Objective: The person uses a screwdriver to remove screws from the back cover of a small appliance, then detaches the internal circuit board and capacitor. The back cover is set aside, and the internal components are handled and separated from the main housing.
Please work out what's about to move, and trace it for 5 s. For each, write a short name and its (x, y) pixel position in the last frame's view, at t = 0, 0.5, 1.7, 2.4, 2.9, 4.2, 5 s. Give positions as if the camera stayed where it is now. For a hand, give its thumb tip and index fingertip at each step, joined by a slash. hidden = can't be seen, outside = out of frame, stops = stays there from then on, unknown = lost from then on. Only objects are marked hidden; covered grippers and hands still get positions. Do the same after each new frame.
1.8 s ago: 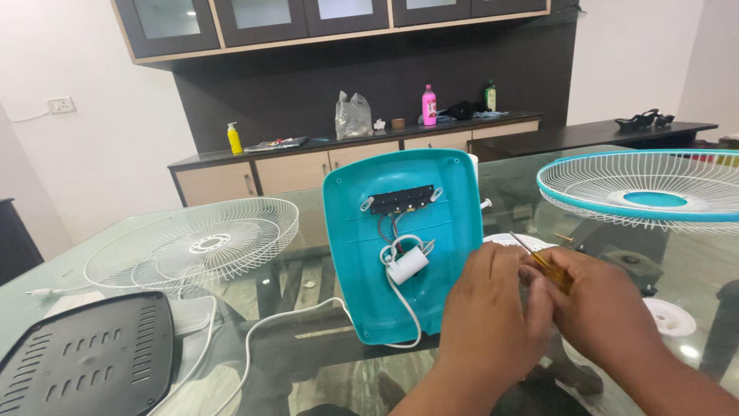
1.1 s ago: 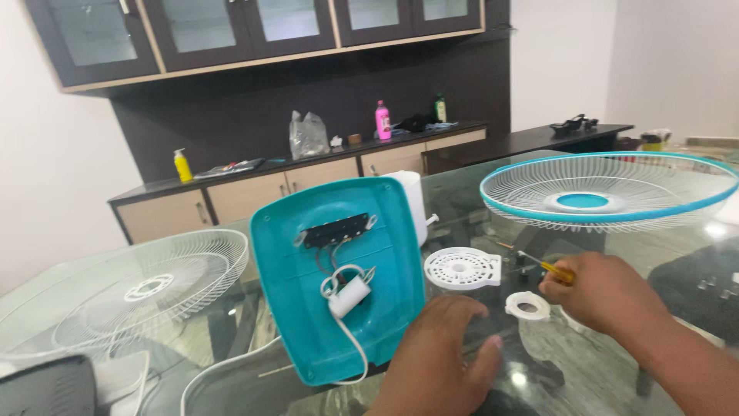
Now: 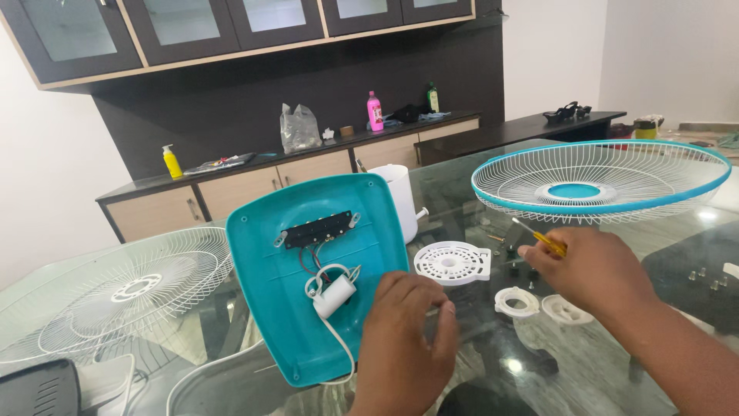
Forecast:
yellow-handled screwdriver: (547, 242) (414, 259) (386, 314) (383, 304) (385, 308) (384, 307) (389, 303)
teal fan base housing: (320, 275) (320, 275) (320, 275) (336, 268) stops
white cylindrical capacitor: (334, 297) (334, 297) (360, 283) (361, 280) stops
left hand: (448, 311)/(442, 304) (319, 282)/(301, 268) (347, 299)/(335, 276) (347, 294)/(339, 273) (352, 293)/(340, 275) (355, 292)/(344, 274) (372, 295)/(332, 272)
right hand: (523, 256)/(550, 271) (420, 282)/(421, 255) (373, 317)/(382, 292) (374, 304)/(382, 295) (375, 312)/(386, 306) (371, 312)/(385, 304) (376, 308)/(390, 294)

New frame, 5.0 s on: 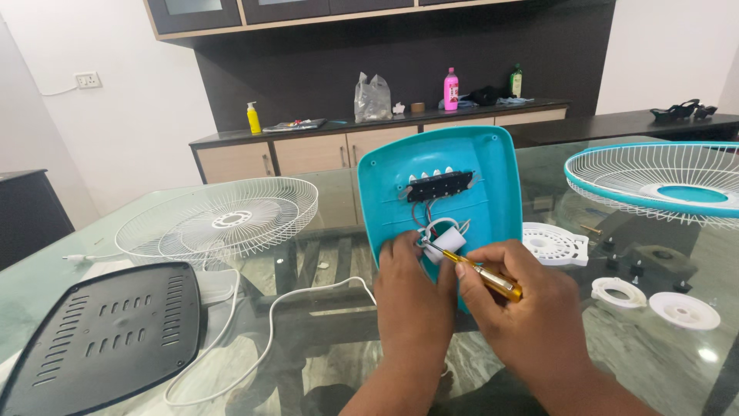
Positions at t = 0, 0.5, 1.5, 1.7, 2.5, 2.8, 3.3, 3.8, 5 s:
yellow-handled screwdriver: (476, 269) (471, 266) (470, 271) (470, 262) (452, 251) (460, 258) (467, 246) (463, 250) (449, 232)
white cylindrical capacitor: (447, 244) (445, 241) (441, 245) (441, 243) (439, 244) (435, 242) (432, 247) (430, 248) (439, 251)
left hand: (451, 262)/(412, 233) (449, 253)/(416, 249) (439, 253)/(419, 245) (438, 251)/(418, 245) (436, 253)/(417, 245) (434, 251)/(414, 243) (439, 252)/(418, 246) stops
right hand: (462, 272)/(476, 261) (460, 274)/(471, 256) (455, 273)/(462, 256) (451, 258)/(467, 254) (459, 272)/(450, 263) (454, 265)/(455, 244) (442, 242)/(457, 242) (440, 251)/(444, 235) (450, 275)/(441, 269)

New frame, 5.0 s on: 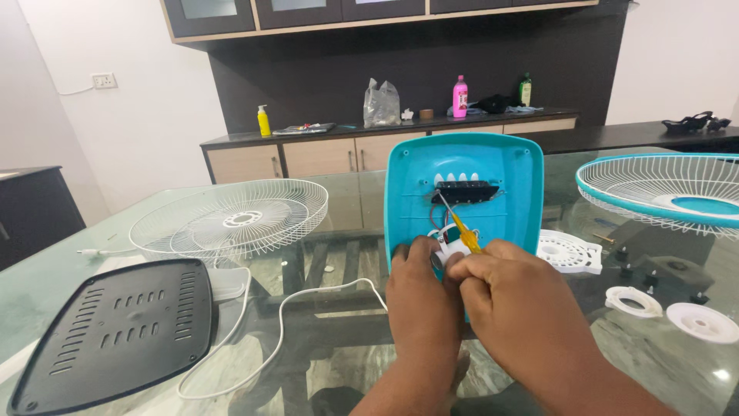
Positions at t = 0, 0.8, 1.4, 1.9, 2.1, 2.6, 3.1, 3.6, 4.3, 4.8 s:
yellow-handled screwdriver: (464, 232) (479, 267) (476, 279) (483, 275) (486, 265) (472, 257) (475, 259) (497, 257) stops
left hand: (455, 257)/(434, 243) (456, 259)/(424, 247) (437, 254)/(422, 239) (440, 248)/(432, 233) (438, 246)/(434, 230) (438, 249)/(436, 234) (397, 227)/(351, 212) (431, 245)/(422, 231) (437, 243)/(420, 232) (439, 245)/(423, 231)
right hand: (464, 275)/(454, 269) (462, 269)/(459, 243) (462, 280)/(470, 260) (466, 265)/(476, 257) (461, 254)/(473, 270) (449, 258)/(471, 248) (459, 270)/(478, 258) (475, 263)/(482, 272) (481, 246)/(497, 280) (489, 264)/(489, 255)

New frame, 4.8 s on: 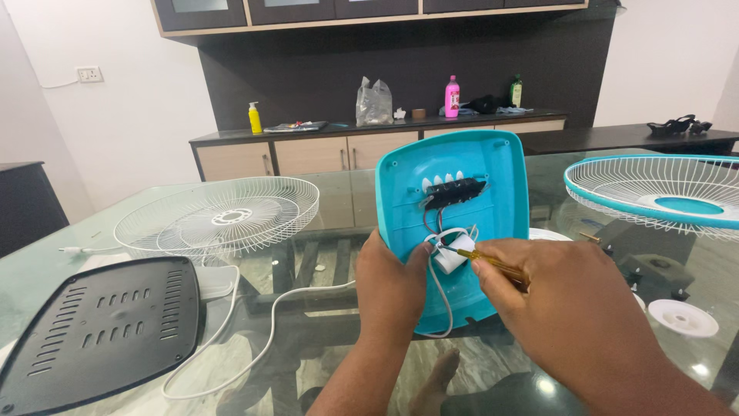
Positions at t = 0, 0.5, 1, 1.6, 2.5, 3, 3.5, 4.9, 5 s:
left hand: (429, 247)/(413, 233) (430, 246)/(413, 235) (430, 247)/(415, 235) (430, 247)/(415, 234) (430, 246)/(414, 234) (431, 247)/(412, 236) (430, 246)/(413, 235) (431, 246)/(369, 209) (427, 245)/(384, 212)
right hand: (478, 266)/(479, 257) (479, 262)/(485, 260) (480, 257)/(501, 269) (472, 261)/(477, 254) (479, 260)/(495, 284) (470, 268)/(480, 257) (475, 274)/(476, 259) (478, 265)/(483, 263) (478, 265)/(484, 264)

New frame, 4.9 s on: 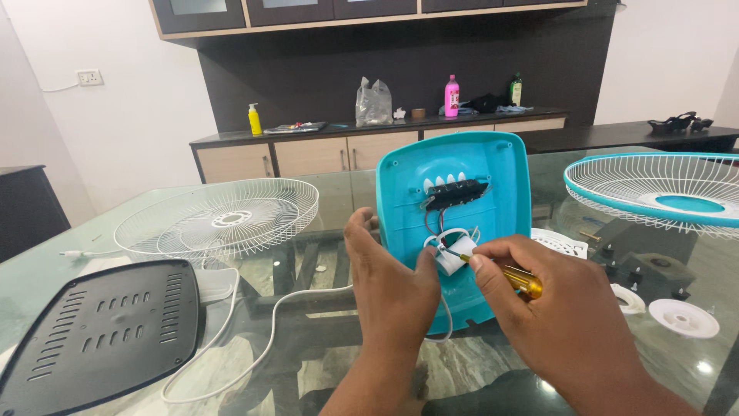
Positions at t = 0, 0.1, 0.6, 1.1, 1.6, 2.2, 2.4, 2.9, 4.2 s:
yellow-handled screwdriver: (499, 270) (499, 270) (495, 269) (494, 268) (504, 276) (507, 257) (486, 261) (486, 257) (499, 267)
white cylindrical capacitor: (455, 255) (455, 255) (457, 252) (456, 249) (457, 250) (458, 249) (463, 248) (466, 247) (474, 259)
left hand: (429, 247)/(367, 210) (426, 246)/(382, 213) (442, 254)/(444, 231) (437, 263)/(447, 243) (438, 257)/(445, 241) (445, 256)/(449, 245) (450, 259)/(454, 251) (455, 265)/(464, 255) (472, 287)/(482, 282)
right hand: (477, 266)/(481, 263) (477, 266)/(482, 265) (476, 266)/(482, 263) (470, 270)/(476, 262) (488, 273)/(490, 263) (494, 276)/(483, 251) (474, 292)/(465, 260) (469, 300)/(468, 256) (487, 280)/(476, 292)

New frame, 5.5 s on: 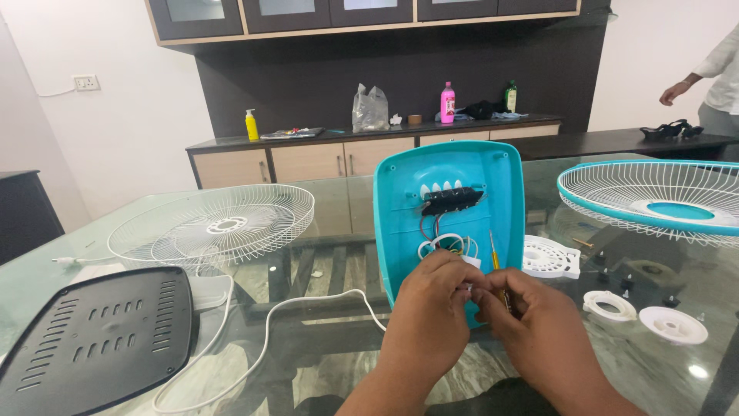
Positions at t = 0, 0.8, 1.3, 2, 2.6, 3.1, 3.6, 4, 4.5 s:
yellow-handled screwdriver: (499, 270) (497, 272) (500, 270) (507, 267) (505, 265) (514, 265) (597, 253) (676, 244) (648, 260)
small metal screw: hidden hidden hidden (475, 292) (476, 290) (480, 295) (566, 271) (639, 268) (621, 280)
left hand: (465, 290)/(479, 283) (460, 283)/(470, 273) (475, 288)/(476, 282) (470, 287)/(475, 278) (468, 286)/(471, 260) (473, 288)/(475, 261) (489, 294)/(492, 284) (585, 304)/(582, 290) (589, 316)/(587, 295)
right hand: (476, 293)/(478, 293) (484, 290)/(487, 300) (485, 287)/(488, 297) (478, 299)/(487, 290) (475, 298)/(480, 276) (488, 297)/(492, 288) (574, 281)/(583, 273) (647, 273)/(652, 268) (635, 286)/(634, 283)

